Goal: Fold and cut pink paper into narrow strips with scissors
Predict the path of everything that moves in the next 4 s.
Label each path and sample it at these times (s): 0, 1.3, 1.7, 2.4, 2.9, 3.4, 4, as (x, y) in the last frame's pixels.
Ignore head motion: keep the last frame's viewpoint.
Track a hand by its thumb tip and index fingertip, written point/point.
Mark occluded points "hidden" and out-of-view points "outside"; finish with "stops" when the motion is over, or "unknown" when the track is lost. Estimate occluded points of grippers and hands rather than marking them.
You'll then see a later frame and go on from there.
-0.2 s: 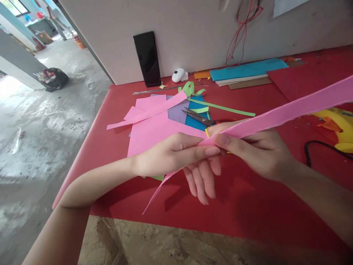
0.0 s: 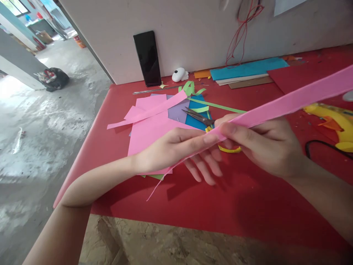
long folded pink paper strip: (243, 121) (240, 116) (245, 113) (234, 124) (235, 124) (246, 117) (254, 129)
left hand: (223, 132)/(221, 160) (223, 132)/(225, 166) (221, 134)/(224, 146) (215, 138)/(229, 158) (229, 137)/(226, 156) (230, 139)/(221, 165) (229, 153)/(232, 188)
right hand: (219, 123)/(228, 151) (230, 113)/(252, 140) (229, 110)/(256, 139) (233, 114)/(261, 138) (212, 125)/(234, 155) (220, 117)/(250, 148) (238, 114)/(268, 151)

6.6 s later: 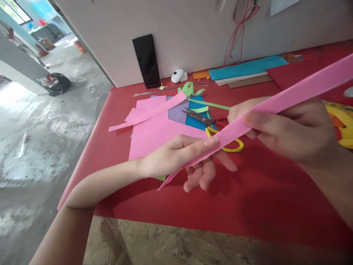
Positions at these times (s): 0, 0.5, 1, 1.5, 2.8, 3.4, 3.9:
long folded pink paper strip: (265, 110) (267, 112) (262, 110) (269, 113) (269, 121) stops
left hand: (223, 136)/(232, 176) (227, 150)/(222, 173) (236, 141)/(232, 160) (228, 150)/(223, 169) (230, 142)/(219, 167) (226, 143)/(222, 163) (224, 144)/(225, 165)
right hand: (240, 115)/(245, 140) (244, 119)/(259, 138) (217, 129)/(227, 151) (238, 126)/(245, 146) (222, 133)/(230, 150) (219, 133)/(226, 149) (215, 133)/(228, 149)

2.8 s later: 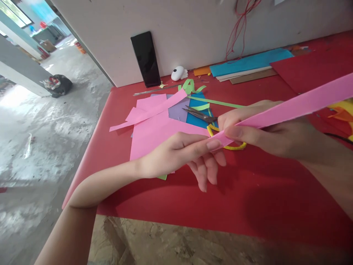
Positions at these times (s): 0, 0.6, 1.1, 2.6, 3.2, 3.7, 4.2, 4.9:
long folded pink paper strip: (273, 116) (277, 115) (274, 115) (272, 114) (278, 106) (279, 105) (292, 95) (301, 57)
left hand: (232, 140)/(220, 166) (227, 141)/(224, 162) (225, 142)/(227, 163) (228, 140)/(236, 161) (226, 135)/(233, 160) (226, 139)/(247, 159) (225, 135)/(235, 154) (231, 176)/(208, 196)
right hand: (222, 131)/(231, 147) (220, 131)/(228, 147) (216, 130)/(230, 147) (227, 128)/(237, 142) (241, 112)/(256, 126) (241, 118)/(253, 129) (261, 104)/(270, 119) (251, 74)/(291, 95)

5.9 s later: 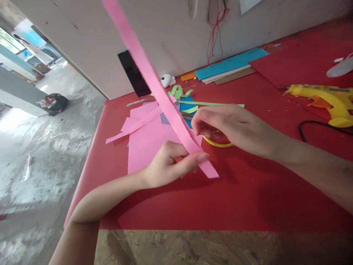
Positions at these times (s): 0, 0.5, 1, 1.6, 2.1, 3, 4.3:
long folded pink paper strip: (154, 85) (102, 124) (102, 135) (104, 158) (104, 115) (116, 132) (106, 101)
left hand: (211, 154)/(187, 177) (184, 132)/(192, 139) (191, 139)/(192, 139) (187, 146)/(196, 145) (195, 138)/(195, 140) (197, 158)/(206, 150) (187, 140)/(189, 153)
right hand: (189, 111)/(208, 137) (191, 135)/(199, 143) (188, 138)/(194, 143) (195, 143)/(209, 166) (186, 144)/(208, 167) (184, 158)/(213, 175) (182, 140)/(195, 160)

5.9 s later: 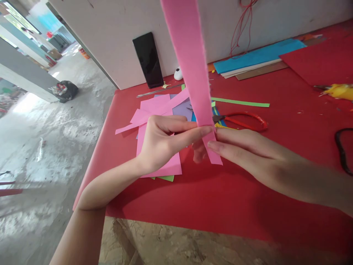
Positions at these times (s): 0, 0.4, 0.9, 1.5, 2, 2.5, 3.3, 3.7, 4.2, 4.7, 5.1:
long folded pink paper strip: (194, 70) (222, 77) (243, 81) (252, 76) (267, 71) (274, 78) (276, 82) (261, 86) (253, 90) stops
left hand: (214, 130)/(217, 144) (240, 149)/(213, 160) (232, 137)/(210, 159) (225, 129)/(210, 156) (233, 132)/(222, 155) (238, 145)/(230, 153) (233, 133)/(218, 154) (216, 129)/(202, 144) (222, 132)/(202, 147) (216, 132)/(204, 149) (216, 134)/(204, 148)

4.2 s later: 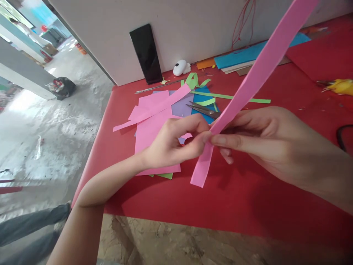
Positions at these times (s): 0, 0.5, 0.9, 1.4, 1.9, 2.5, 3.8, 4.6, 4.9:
long folded pink paper strip: (249, 86) (249, 86) (251, 84) (249, 84) (251, 84) (252, 86) (225, 81) (232, 82) (211, 84)
left hand: (216, 132)/(196, 147) (210, 132)/(197, 149) (210, 133)/(197, 149) (210, 132)/(197, 146) (210, 133)/(195, 149) (205, 137)/(192, 154) (211, 131)/(190, 147) (212, 136)/(189, 153) (205, 128)/(187, 147)
right hand: (205, 142)/(207, 148) (204, 139)/(206, 148) (205, 134)/(210, 146) (209, 130)/(214, 140) (210, 130)/(209, 139) (211, 126)/(212, 137) (187, 157)/(217, 160) (199, 134)/(207, 142) (190, 139)/(214, 153)

